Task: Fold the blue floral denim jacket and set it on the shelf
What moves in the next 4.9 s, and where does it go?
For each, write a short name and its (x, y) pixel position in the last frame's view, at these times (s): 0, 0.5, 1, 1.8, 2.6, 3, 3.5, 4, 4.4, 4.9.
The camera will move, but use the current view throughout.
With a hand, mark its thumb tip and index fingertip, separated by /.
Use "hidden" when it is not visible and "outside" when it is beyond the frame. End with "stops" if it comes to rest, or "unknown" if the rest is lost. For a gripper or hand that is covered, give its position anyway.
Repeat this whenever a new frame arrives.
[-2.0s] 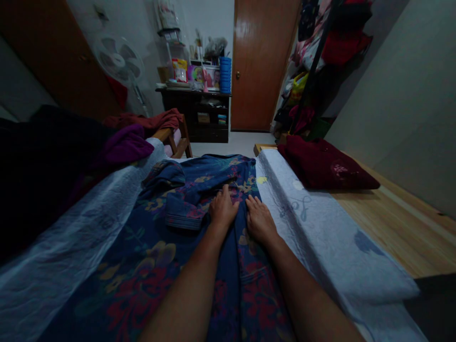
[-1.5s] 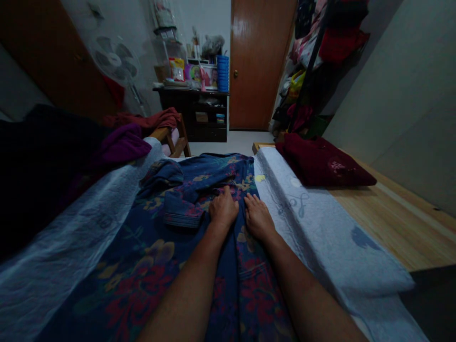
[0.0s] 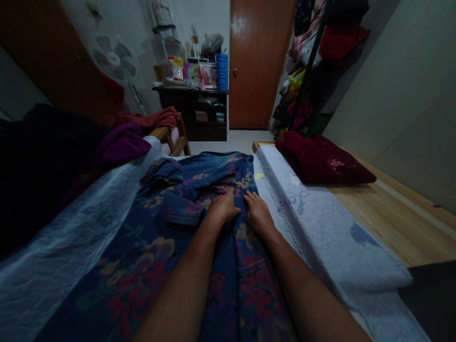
left hand: (238, 210)/(233, 191) (233, 211)/(236, 194) (233, 206)/(234, 196) (235, 204)/(231, 190) (231, 203)/(232, 192) (234, 200)/(238, 194) (245, 212)/(245, 206) (246, 209)/(236, 192) (243, 211)/(233, 189) (247, 208)/(236, 183)
right hand: (248, 206)/(243, 196) (243, 207)/(242, 196) (241, 212)/(238, 201) (247, 207)/(240, 198) (249, 206)/(244, 198) (247, 206)/(244, 198) (256, 204)/(255, 193) (256, 202)/(259, 195) stops

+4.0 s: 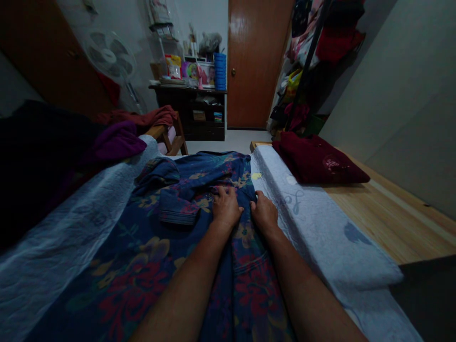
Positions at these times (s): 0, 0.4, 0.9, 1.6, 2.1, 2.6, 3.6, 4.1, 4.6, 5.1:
left hand: (242, 209)/(233, 192) (240, 210)/(230, 189) (243, 208)/(233, 183) (234, 206)/(229, 184) (231, 200)/(225, 185) (226, 195)/(225, 180) (229, 196)/(231, 195) (225, 196)/(229, 189) (227, 199)/(231, 192) (197, 197)/(188, 184)
right hand: (252, 202)/(255, 195) (253, 202)/(255, 195) (252, 202)/(256, 194) (252, 202)/(254, 195) (244, 203)/(240, 192) (233, 213)/(229, 199) (242, 199)/(239, 194) (232, 180)/(234, 172) (230, 173)/(235, 164) (229, 178)/(233, 170)

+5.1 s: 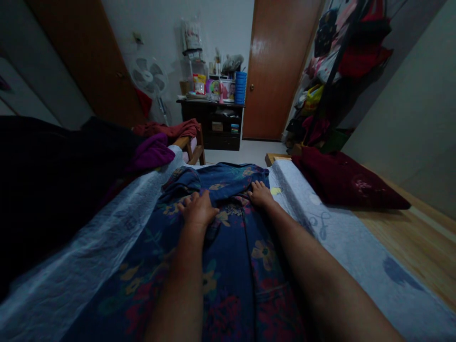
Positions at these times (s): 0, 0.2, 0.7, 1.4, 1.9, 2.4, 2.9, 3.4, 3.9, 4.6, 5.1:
blue floral denim jacket: (209, 245) (208, 245) (206, 247) (214, 249) (211, 258) (204, 278) (207, 272) (206, 267) (206, 268) (209, 249) (212, 246)
left hand: (218, 209)/(210, 196) (210, 209)/(196, 194) (207, 197)/(208, 186) (265, 225)/(276, 216) (257, 251)/(249, 222) unknown
right hand: (247, 191)/(251, 183) (249, 187)/(253, 179) (249, 186)/(251, 180) (280, 211)/(270, 216) (262, 261)/(280, 229) (300, 292)/(291, 240) (296, 301)/(292, 283) (298, 310)/(293, 279) (286, 284)/(282, 258) (259, 256)/(259, 235) (260, 254)/(258, 235)

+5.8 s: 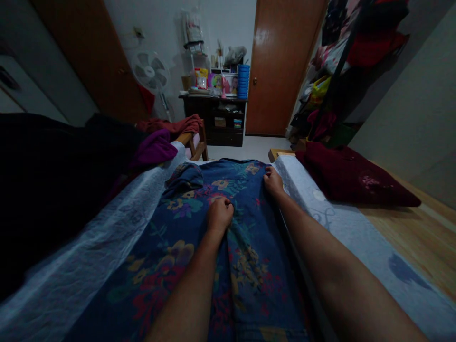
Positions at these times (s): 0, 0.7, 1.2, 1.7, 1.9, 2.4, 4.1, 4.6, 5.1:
right hand: (265, 176)/(264, 169) (261, 174)/(259, 169) (263, 176)/(260, 168) (262, 177)/(260, 169) (262, 177)/(260, 168) (263, 175)/(265, 167) (270, 229)/(274, 233) (273, 230)/(274, 234) (274, 228)/(275, 235)

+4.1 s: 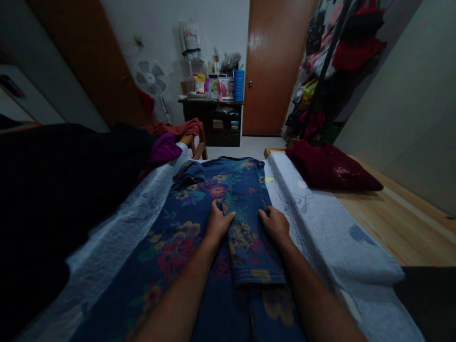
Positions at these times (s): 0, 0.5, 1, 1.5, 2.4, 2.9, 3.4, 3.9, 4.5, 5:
right hand: (261, 210)/(264, 214) (263, 212)/(264, 216) (263, 209)/(265, 216) (265, 210)/(266, 215) (264, 214)/(264, 216) (269, 237)/(269, 239) (272, 238)/(272, 242) (273, 252)/(275, 258) (270, 282)/(265, 259) (262, 255)/(257, 251)

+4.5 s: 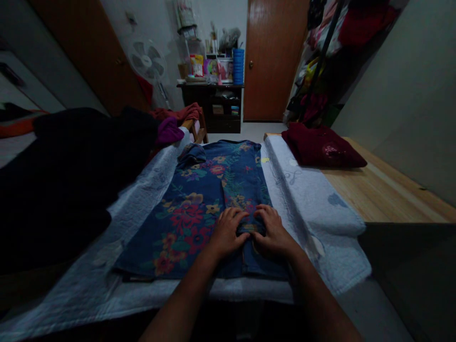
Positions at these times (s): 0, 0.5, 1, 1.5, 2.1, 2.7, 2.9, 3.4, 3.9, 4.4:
left hand: (246, 232)/(248, 215) (245, 214)/(251, 214) (249, 217)/(249, 217) (248, 218)/(249, 216) (244, 221)/(247, 219) (246, 217)/(247, 219) (246, 217)/(247, 219) (246, 217)/(247, 220) (246, 217)/(247, 221) (240, 222)/(246, 214)
right hand: (257, 231)/(254, 217) (253, 215)/(249, 213) (252, 210)/(250, 215) (253, 210)/(251, 215) (258, 220)/(254, 218) (258, 219)/(254, 220) (258, 220)/(254, 220) (259, 220)/(255, 220) stops

